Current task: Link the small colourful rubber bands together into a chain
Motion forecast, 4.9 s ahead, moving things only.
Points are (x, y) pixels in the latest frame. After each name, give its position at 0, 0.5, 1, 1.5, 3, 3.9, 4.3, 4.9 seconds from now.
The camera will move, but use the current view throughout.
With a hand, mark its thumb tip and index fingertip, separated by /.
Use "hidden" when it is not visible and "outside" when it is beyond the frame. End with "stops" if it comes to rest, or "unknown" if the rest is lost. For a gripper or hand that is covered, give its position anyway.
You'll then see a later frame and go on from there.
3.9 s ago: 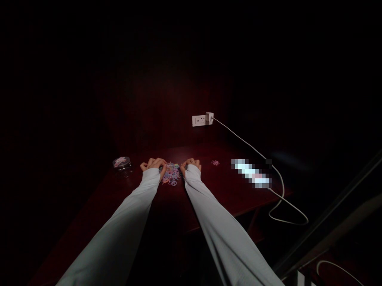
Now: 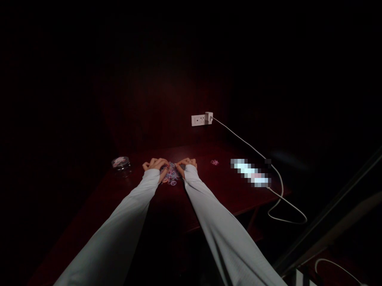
small pink rubber band: hidden hidden hidden (175, 165) (176, 165) (214, 157) (215, 159) (215, 161)
right hand: (175, 164)/(175, 167) (175, 164)/(175, 167) (175, 163)/(175, 167) (174, 164)/(174, 167) (175, 163)/(175, 166) (215, 155)/(216, 159) stops

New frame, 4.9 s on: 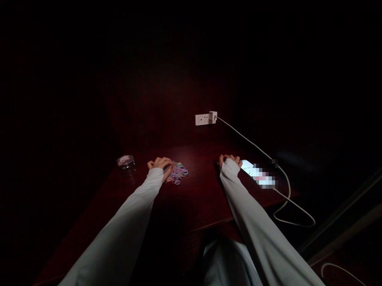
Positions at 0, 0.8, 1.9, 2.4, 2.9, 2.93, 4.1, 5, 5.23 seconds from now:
left hand: (169, 166)/(173, 167) (174, 169)/(177, 168) (175, 171)/(179, 170) (175, 171)/(178, 171) (177, 173)/(179, 172) (177, 173)/(179, 173) (177, 173)/(179, 172) (178, 168)/(179, 169) (177, 168)/(178, 170)
right hand: (221, 155)/(220, 160) (183, 169)/(182, 167) (184, 171)/(182, 171) (184, 170)/(183, 169) (184, 171)/(183, 170) (184, 172)/(182, 170) (183, 173)/(181, 171) (183, 168)/(181, 167) (183, 168)/(181, 167)

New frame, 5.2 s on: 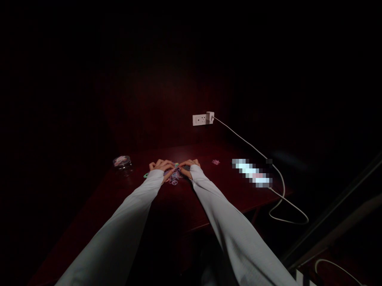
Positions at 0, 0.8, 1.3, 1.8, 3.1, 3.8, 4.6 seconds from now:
small pink rubber band: (178, 168) (179, 169) (179, 169) (181, 170) (182, 168) (189, 162) (213, 162)
right hand: (179, 168)/(178, 167) (179, 168)/(178, 168) (180, 170)/(179, 169) (182, 168)/(182, 168) (184, 168)/(184, 168) (192, 163)/(190, 163) (215, 159)/(216, 161)

